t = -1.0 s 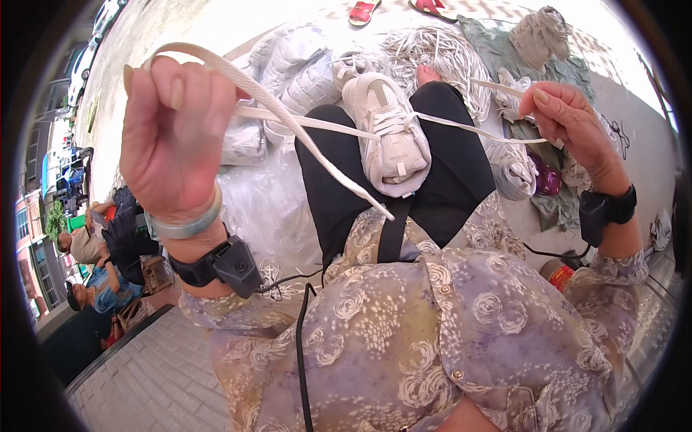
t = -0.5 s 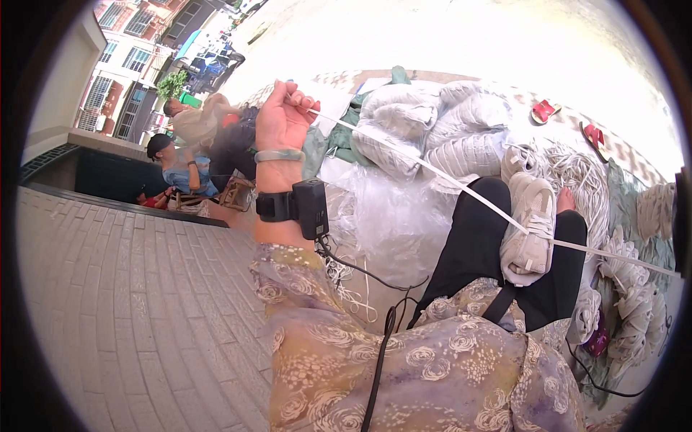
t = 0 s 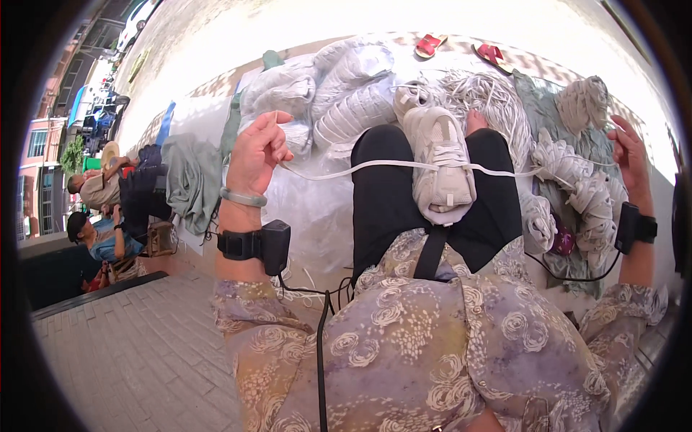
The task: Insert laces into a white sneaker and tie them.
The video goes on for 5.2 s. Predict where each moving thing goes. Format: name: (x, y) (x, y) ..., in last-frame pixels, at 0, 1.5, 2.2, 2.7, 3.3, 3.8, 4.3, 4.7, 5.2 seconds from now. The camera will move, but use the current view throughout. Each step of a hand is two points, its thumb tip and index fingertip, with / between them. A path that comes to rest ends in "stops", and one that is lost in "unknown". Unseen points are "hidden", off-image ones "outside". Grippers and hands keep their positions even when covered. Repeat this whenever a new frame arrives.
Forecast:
white shoelace: (449, 162) (463, 165) (460, 164) (453, 159) (460, 163) (454, 157) (458, 167) (460, 167) (457, 161)
white sneaker: (442, 165) (453, 172) (450, 171) (448, 169) (451, 171) (451, 170) (454, 171) (467, 169) (467, 169)
left hand: (275, 115)/(287, 119) (438, 179)/(438, 177) (440, 178)/(440, 175) (445, 172)/(445, 168) (444, 175)/(440, 173) (445, 175)/(441, 172) (441, 173)/(434, 166) (421, 166)/(409, 163) (443, 154)/(433, 152)
right hand: (600, 119)/(592, 108) (495, 189)/(500, 189) (492, 185)/(488, 183) (464, 173)/(463, 170) (509, 180)/(511, 178) (464, 175)/(463, 169) (521, 194)/(526, 193) (481, 181)/(490, 184) (491, 189)/(493, 189)

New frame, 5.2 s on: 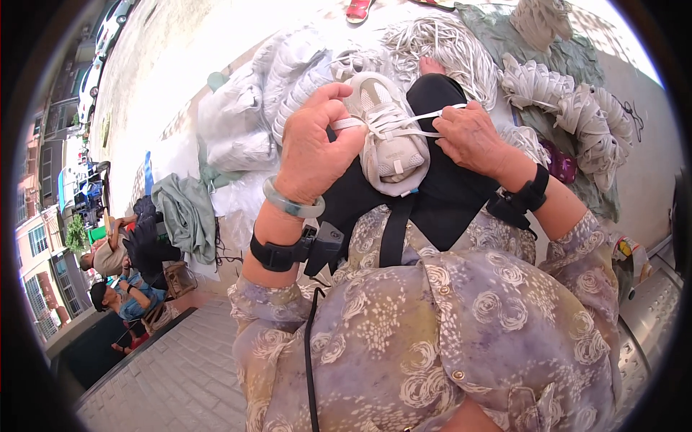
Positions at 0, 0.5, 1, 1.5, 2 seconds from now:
left hand: (358, 129)/(345, 131) (380, 142)/(372, 133) (370, 151)/(362, 144) (378, 148)/(367, 148) (386, 152)/(380, 141)
right hand: (445, 138)/(448, 137) (540, 146)/(539, 149) (574, 128)/(573, 132) (479, 56)/(470, 50) (408, 136)/(409, 133)

